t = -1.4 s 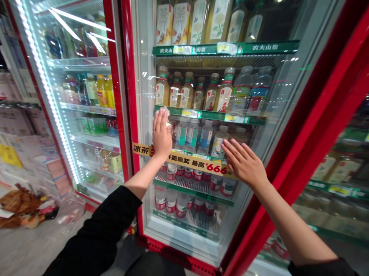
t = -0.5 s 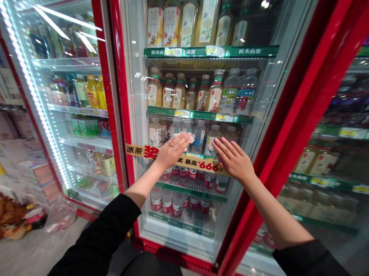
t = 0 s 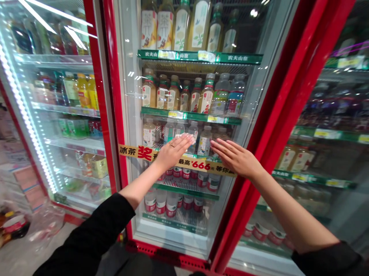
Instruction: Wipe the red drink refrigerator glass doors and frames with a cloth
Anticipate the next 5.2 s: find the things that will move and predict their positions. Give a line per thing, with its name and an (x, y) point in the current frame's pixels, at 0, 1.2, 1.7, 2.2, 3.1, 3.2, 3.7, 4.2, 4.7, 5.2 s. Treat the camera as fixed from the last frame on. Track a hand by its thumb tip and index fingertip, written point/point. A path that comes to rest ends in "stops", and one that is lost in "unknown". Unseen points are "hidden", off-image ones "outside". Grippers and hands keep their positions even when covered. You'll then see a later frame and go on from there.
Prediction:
crumpled white cloth: (188, 139) (211, 144) (229, 139) (235, 138) (235, 135) (236, 135) (236, 137) (226, 151) (220, 156) (213, 156)
left hand: (182, 149)/(194, 139) (203, 154)/(218, 146) (219, 148)/(236, 140) (232, 149)/(245, 144) (231, 144)/(244, 138) (236, 147)/(248, 141) (228, 148)/(245, 140) (223, 159)/(235, 156) (214, 165)/(229, 160) (209, 164)/(224, 159)
right hand: (220, 156)/(212, 146) (244, 161)/(255, 144) (246, 159)/(261, 144) (247, 161)/(258, 144) (247, 162)/(258, 144) (247, 162)/(258, 143) (246, 163)/(258, 144) (247, 162)/(257, 145) (238, 170)/(252, 153) (227, 175)/(230, 155)

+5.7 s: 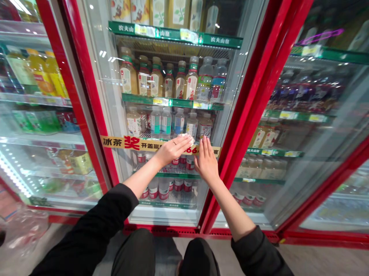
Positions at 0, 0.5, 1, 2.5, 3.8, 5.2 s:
crumpled white cloth: (187, 140) (177, 133) (164, 129) (145, 119) (135, 131) (102, 133)
left hand: (183, 147)/(195, 142) (173, 143)/(184, 136) (161, 138)/(169, 128) (143, 130)/(150, 117) (133, 139)/(139, 131) (103, 138)/(104, 129)
right hand: (195, 156)/(199, 139) (186, 148)/(192, 132) (172, 142)/(177, 126) (176, 145)/(174, 131) (153, 137)/(141, 126) (148, 143)/(133, 135)

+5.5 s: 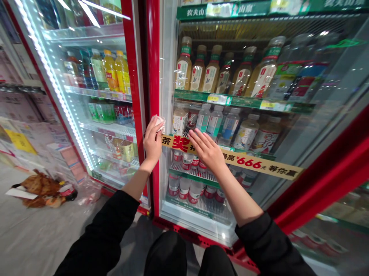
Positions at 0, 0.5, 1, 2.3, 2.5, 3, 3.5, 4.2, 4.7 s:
crumpled white cloth: (159, 124) (170, 129) (178, 137) (192, 137) (207, 144) (216, 145) (221, 143) (246, 141) (282, 146)
left hand: (159, 131)/(164, 124) (168, 137)/(175, 130) (174, 144)/(183, 138) (188, 145)/(196, 138) (203, 151)/(213, 145) (213, 152)/(223, 146) (217, 151)/(229, 145) (240, 151)/(258, 145) (271, 154)/(298, 149)
right hand: (197, 145)/(189, 136) (196, 146)/(185, 135) (200, 155)/(190, 145) (229, 163)/(219, 155) (241, 164)/(236, 156) (242, 165)/(234, 156) (255, 169)/(252, 161) (276, 170)/(266, 157) (305, 173)/(318, 156)

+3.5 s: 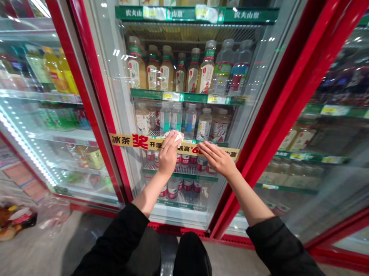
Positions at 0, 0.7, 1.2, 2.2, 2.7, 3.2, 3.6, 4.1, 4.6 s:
crumpled white cloth: (176, 137) (195, 132) (221, 133) (237, 146) (233, 144) (232, 151) (229, 160) (226, 163) (224, 161)
left hand: (174, 145)/(182, 138) (192, 142)/(203, 135) (215, 141)/(230, 134) (234, 155)/(245, 152) (228, 152)/(241, 148) (230, 161)/(241, 159) (228, 169)/(235, 166) (226, 170)/(232, 170) (221, 168)/(229, 167)
right hand: (209, 156)/(200, 150) (224, 155)/(214, 145) (245, 153)/(247, 138) (247, 155)/(260, 141) (245, 157)/(258, 142) (243, 164)/(246, 148) (244, 164)/(250, 149) stops

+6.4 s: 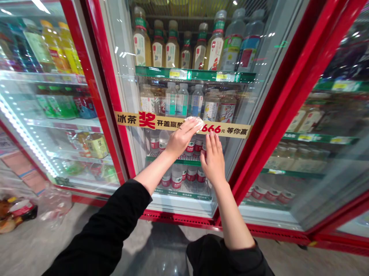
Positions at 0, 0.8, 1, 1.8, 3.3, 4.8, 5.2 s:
crumpled white cloth: (194, 123) (183, 134) (176, 118) (170, 126) (147, 127) (129, 126) (122, 119)
left hand: (191, 132)/(203, 124) (177, 141)/(188, 134) (172, 127)/(182, 117) (167, 136)/(176, 127) (144, 135)/(151, 127) (127, 135)/(133, 125) (121, 128)/(125, 117)
right hand: (203, 151)/(208, 133) (196, 152)/(197, 133) (190, 151)/(190, 132) (176, 150)/(173, 130) (167, 152)/(163, 132) (153, 146)/(148, 128) (152, 148)/(145, 130)

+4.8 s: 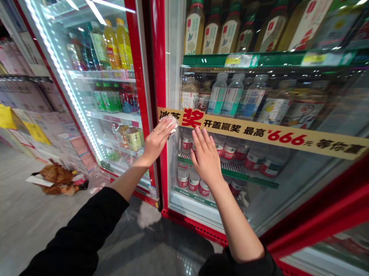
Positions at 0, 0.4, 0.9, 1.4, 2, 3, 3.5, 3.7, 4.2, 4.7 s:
crumpled white cloth: (171, 123) (165, 115) (165, 119) (164, 121) (169, 122) (187, 134) (205, 143) (209, 130) (219, 127) (245, 144)
left hand: (168, 133)/(176, 123) (162, 125)/(169, 114) (162, 130)/(167, 117) (163, 128)/(166, 116) (168, 132)/(171, 117) (182, 144)/(190, 133) (198, 152)/(213, 144) (201, 141)/(214, 127) (212, 137)/(226, 124) (232, 152)/(257, 145)
right hand: (194, 149)/(192, 128) (193, 152)/(189, 130) (195, 155)/(194, 134) (194, 156)/(192, 136) (197, 157)/(195, 136) (219, 164)/(224, 145) (235, 164)/(246, 144) (245, 165)/(261, 144) (252, 168)/(272, 147) (263, 170)/(282, 148)

